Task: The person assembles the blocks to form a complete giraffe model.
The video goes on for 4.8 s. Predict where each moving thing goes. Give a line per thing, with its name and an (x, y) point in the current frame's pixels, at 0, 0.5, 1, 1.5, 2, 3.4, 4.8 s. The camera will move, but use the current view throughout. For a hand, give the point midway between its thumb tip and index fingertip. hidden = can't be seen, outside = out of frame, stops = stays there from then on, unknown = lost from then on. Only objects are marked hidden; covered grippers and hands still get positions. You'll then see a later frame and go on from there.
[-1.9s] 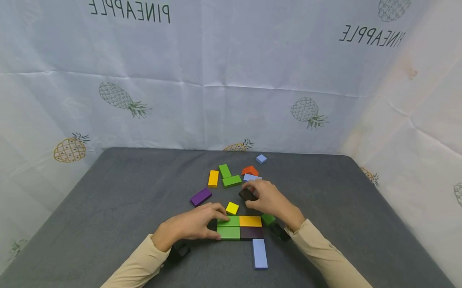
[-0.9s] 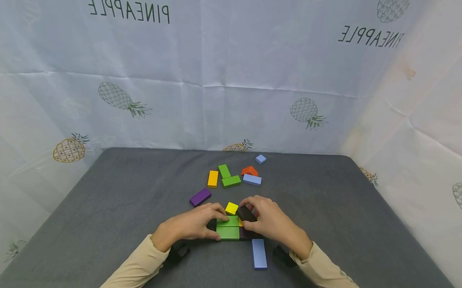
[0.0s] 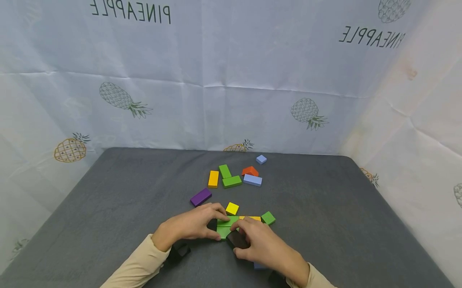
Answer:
dark brown rectangular block: (238, 242) (233, 251) (232, 259) (227, 257) (222, 254) stops
green square block: (269, 218) (269, 218) (269, 218) (269, 218) (269, 218) (268, 217) (259, 216)
right hand: (232, 245) (227, 257) (228, 268) (223, 265) (221, 263) (262, 223) (255, 222)

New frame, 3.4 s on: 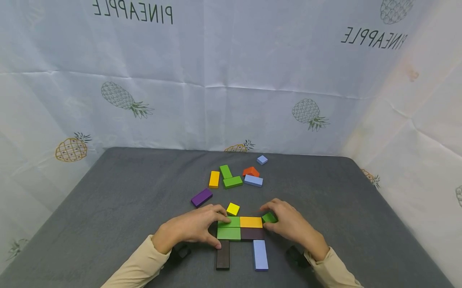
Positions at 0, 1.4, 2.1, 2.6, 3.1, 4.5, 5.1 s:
green square block: (269, 218) (260, 217) (245, 237) (236, 255) (229, 268) (225, 278) (222, 278)
right hand: (263, 223) (256, 223) (239, 245) (231, 264) (223, 279) (222, 285) (223, 284)

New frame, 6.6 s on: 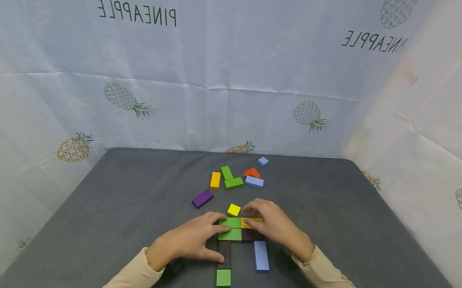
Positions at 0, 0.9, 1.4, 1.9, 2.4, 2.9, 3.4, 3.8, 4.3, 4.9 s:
yellow square block: (234, 210) (234, 210) (247, 208) (255, 211) (259, 212) (261, 211) (269, 214) (270, 225) (267, 246) (266, 266)
right hand: (242, 220) (234, 214) (245, 212) (253, 213) (260, 214) (261, 215) (269, 219) (270, 231) (265, 253) (262, 274)

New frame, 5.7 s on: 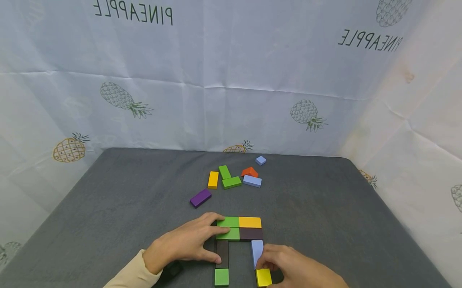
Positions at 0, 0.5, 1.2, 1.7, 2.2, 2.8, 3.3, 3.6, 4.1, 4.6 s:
right hand: (259, 285) (258, 286) (257, 285) (256, 286) (256, 283) (258, 254) (255, 227) (254, 217) (252, 203) (251, 192)

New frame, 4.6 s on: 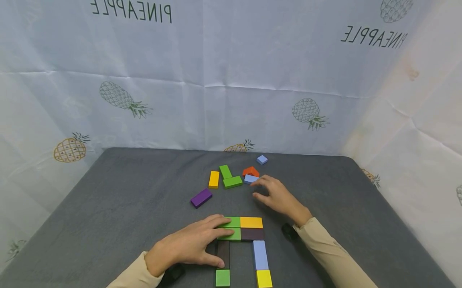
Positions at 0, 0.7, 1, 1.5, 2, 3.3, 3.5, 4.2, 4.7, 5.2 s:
light blue rectangular block: (253, 180) (253, 181) (253, 182) (255, 187) (260, 191) (271, 213) (270, 216) (269, 220) stops
right hand: (252, 193) (251, 186) (253, 185) (251, 191) (256, 194) (265, 213) (266, 216) (264, 220) stops

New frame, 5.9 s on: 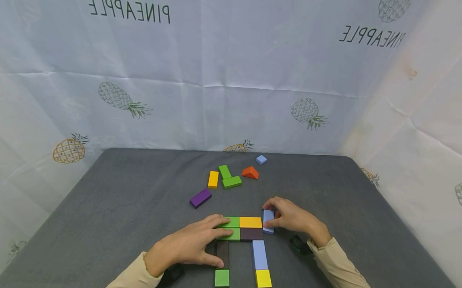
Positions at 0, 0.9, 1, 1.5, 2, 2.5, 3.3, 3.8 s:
right hand: (264, 221) (261, 211) (259, 209) (246, 196) (239, 189) (231, 187) stops

